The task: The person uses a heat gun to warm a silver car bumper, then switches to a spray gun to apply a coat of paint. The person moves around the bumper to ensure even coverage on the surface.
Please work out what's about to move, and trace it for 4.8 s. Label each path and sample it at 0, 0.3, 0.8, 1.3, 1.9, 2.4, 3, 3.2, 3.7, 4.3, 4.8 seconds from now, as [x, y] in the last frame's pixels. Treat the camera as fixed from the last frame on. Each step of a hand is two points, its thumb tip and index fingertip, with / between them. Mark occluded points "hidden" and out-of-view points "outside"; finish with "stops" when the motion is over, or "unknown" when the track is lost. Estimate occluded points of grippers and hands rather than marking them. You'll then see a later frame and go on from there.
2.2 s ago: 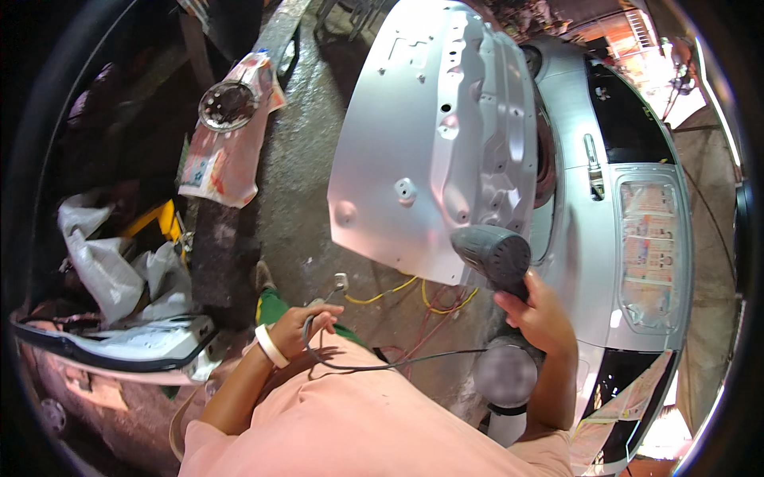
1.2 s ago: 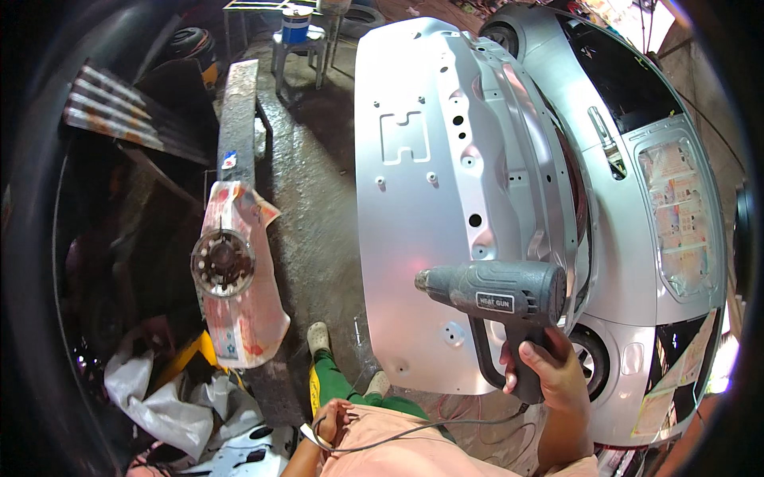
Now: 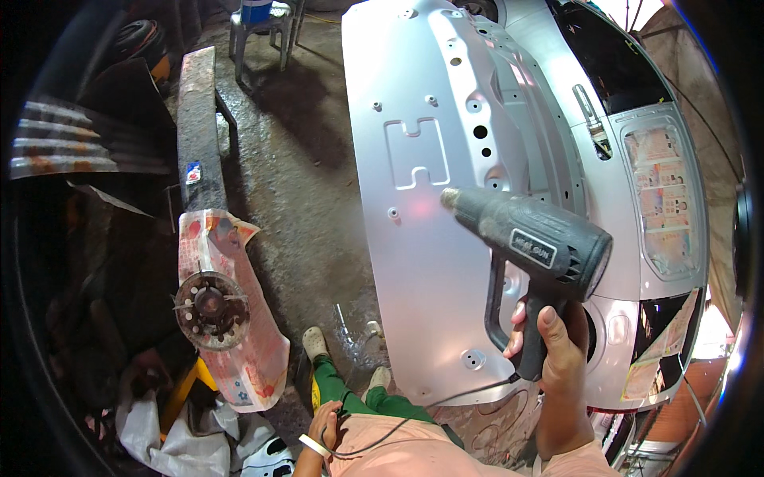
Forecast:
dark grey heat gun: [537, 248] [492, 321] [537, 280] [515, 301] [542, 310] [594, 237] [509, 418] [496, 459] [568, 442] [480, 470] [500, 413]
left hand: [332, 414]/[339, 407] [334, 416]/[339, 407] [335, 420]/[341, 411] [336, 423]/[342, 413] [334, 422]/[340, 413] [329, 425]/[338, 415] [360, 436]/[364, 421] [374, 442]/[377, 428] [395, 452]/[396, 437] [373, 449]/[376, 435] [334, 423]/[346, 415]
right hand: [547, 309]/[529, 291] [511, 378]/[497, 349] [545, 335]/[529, 312] [522, 359]/[518, 333] [547, 369]/[541, 344] [586, 294]/[569, 276] [504, 454]/[506, 427] outside/[504, 461] [554, 466]/[556, 456] outside/[488, 471] [494, 448]/[494, 427]

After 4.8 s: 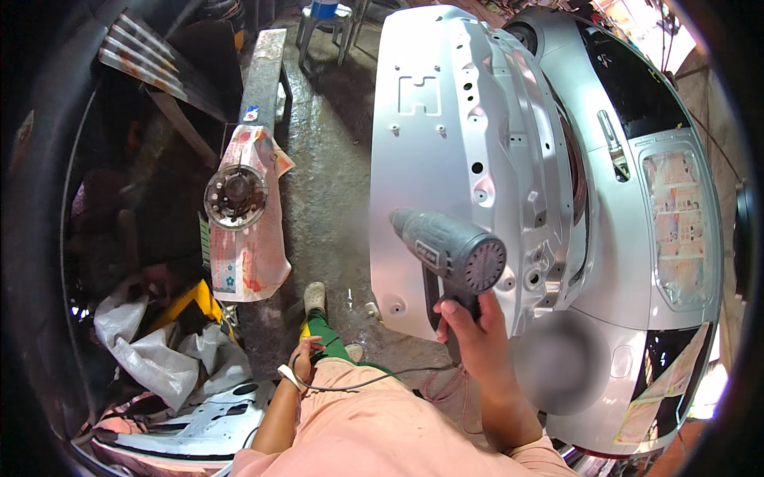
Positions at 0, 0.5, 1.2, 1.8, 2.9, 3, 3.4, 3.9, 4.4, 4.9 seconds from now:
dark grey heat gun: [454, 253] [561, 169] [502, 161] [447, 140] [428, 45] [466, 60] [608, 203] [580, 392] [575, 384] outside
left hand: [304, 338]/[319, 339] [296, 318]/[312, 323] [298, 305]/[312, 313] [298, 299]/[314, 308] [301, 316]/[318, 320] [305, 321]/[322, 324] [335, 352]/[345, 343] [368, 387]/[370, 375] [367, 387]/[367, 381] [311, 371]/[307, 368]
right hand: [446, 303]/[450, 285] [560, 218]/[554, 216] [524, 227]/[517, 227] [470, 232]/[471, 221] [445, 92]/[447, 100] [478, 105]/[476, 111] [599, 223]/[586, 218] [556, 358]/[550, 338] [575, 376]/[568, 359] [433, 476]/[415, 445]

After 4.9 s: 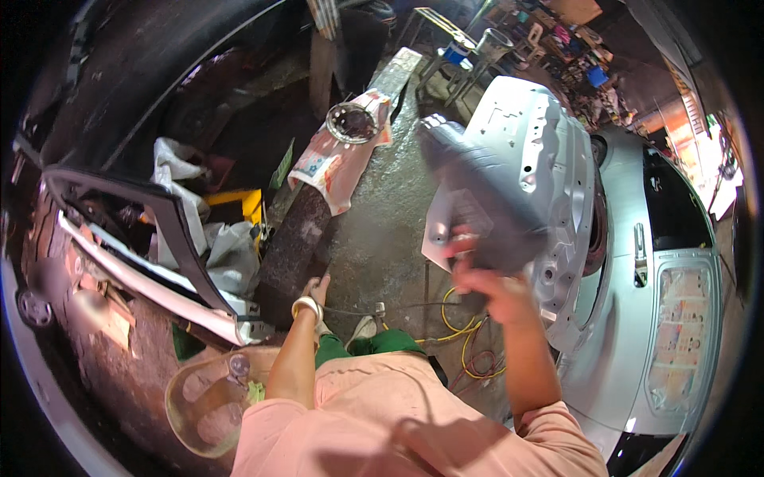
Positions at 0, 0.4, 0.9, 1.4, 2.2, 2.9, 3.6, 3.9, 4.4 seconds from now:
dark grey heat gun: [489, 209] [311, 244] [295, 244] [286, 252] [326, 275] hidden hidden hidden hidden
left hand: [327, 278]/[320, 282] [344, 373]/[323, 374] [352, 399]/[327, 393] [354, 402]/[329, 396] [290, 347]/[332, 342] [595, 462]/[592, 457] [486, 125]/[488, 116] [484, 129]/[484, 119] [485, 132]/[486, 124]
right hand: [468, 276]/[460, 235] [323, 287]/[319, 262] [311, 266]/[303, 259] [300, 271]/[290, 261] [436, 365]/[441, 344] [439, 384]/[441, 381] [404, 391]/[400, 391] [401, 393]/[400, 396] [394, 383]/[393, 386]

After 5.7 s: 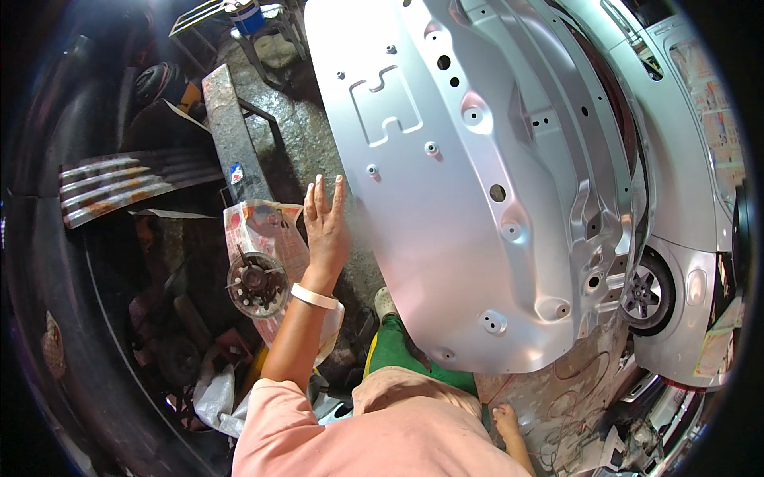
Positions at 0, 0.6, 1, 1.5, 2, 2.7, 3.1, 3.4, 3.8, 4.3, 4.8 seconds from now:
metal spray gun with green rag: [397, 448] [397, 448] [397, 448] [397, 448] [397, 448] [397, 448] [397, 448] [397, 448] [397, 448] [398, 446] outside
left hand: [330, 221]/[339, 179] [327, 234]/[325, 206] [333, 209]/[343, 177] [331, 227]/[328, 205] [375, 362]/[371, 361] [633, 465]/[624, 467] [635, 465]/[625, 468] [628, 475]/outside outside [549, 434]/[550, 430] [465, 475]/[465, 464]
right hand: [494, 411]/[498, 407] [492, 412]/[497, 405] [493, 410]/[496, 403] [488, 409]/[491, 404] [491, 408]/[493, 407] [509, 430]/[504, 430] [492, 436]/[485, 436] [483, 427]/[474, 427] [454, 457]/[448, 446] [402, 443]/[399, 436] outside

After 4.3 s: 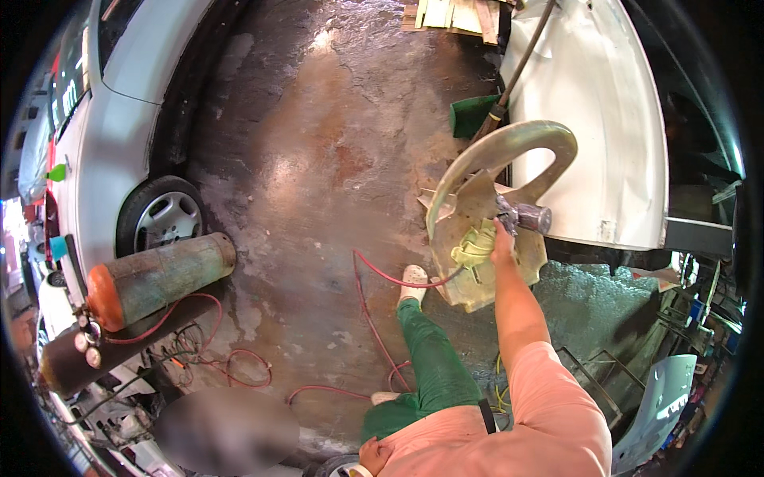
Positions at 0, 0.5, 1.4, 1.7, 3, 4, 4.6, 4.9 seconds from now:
metal spray gun with green rag: [507, 218] [478, 321] outside outside outside outside outside outside
red air hose: [364, 298] [364, 298] [364, 298] [364, 298] [364, 298] [364, 298] outside outside
left hand: [390, 448]/[383, 443] [406, 313]/[421, 313] [301, 446]/[309, 426] [295, 440]/[301, 427] [295, 458]/[302, 445] outside outside outside
right hand: [493, 220]/[494, 219] [457, 332]/[459, 315] outside outside outside outside outside outside

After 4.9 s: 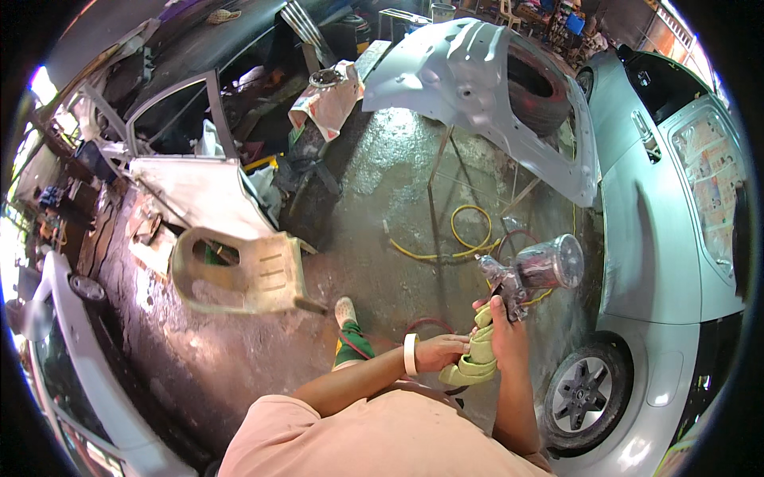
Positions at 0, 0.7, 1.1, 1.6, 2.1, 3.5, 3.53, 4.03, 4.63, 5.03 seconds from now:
metal spray gun with green rag: [516, 279] [421, 130] [436, 103] [454, 115] [380, 101] [365, 98] [365, 98] [404, 38] [371, 46] [413, 26]
red air hose: [424, 324] hidden hidden hidden hidden [427, 271] [430, 272] [370, 337] [373, 326] [411, 323]
left hand: [469, 348]/[487, 345] [387, 202]/[403, 200] [403, 147]/[418, 153] [415, 148]/[427, 158] [339, 120]/[341, 132] [318, 157]/[335, 165] [318, 159]/[334, 168] [323, 199]/[333, 214] [316, 211]/[329, 222] [333, 197]/[340, 204]
right hand: [495, 299]/[485, 303] [391, 137]/[390, 143] [411, 98]/[410, 106] [425, 98]/[429, 111] [351, 84]/[364, 93] [337, 70]/[351, 79] [335, 68]/[349, 78] [384, 46]/[400, 49] [353, 49]/[369, 56] [394, 33]/[415, 37]

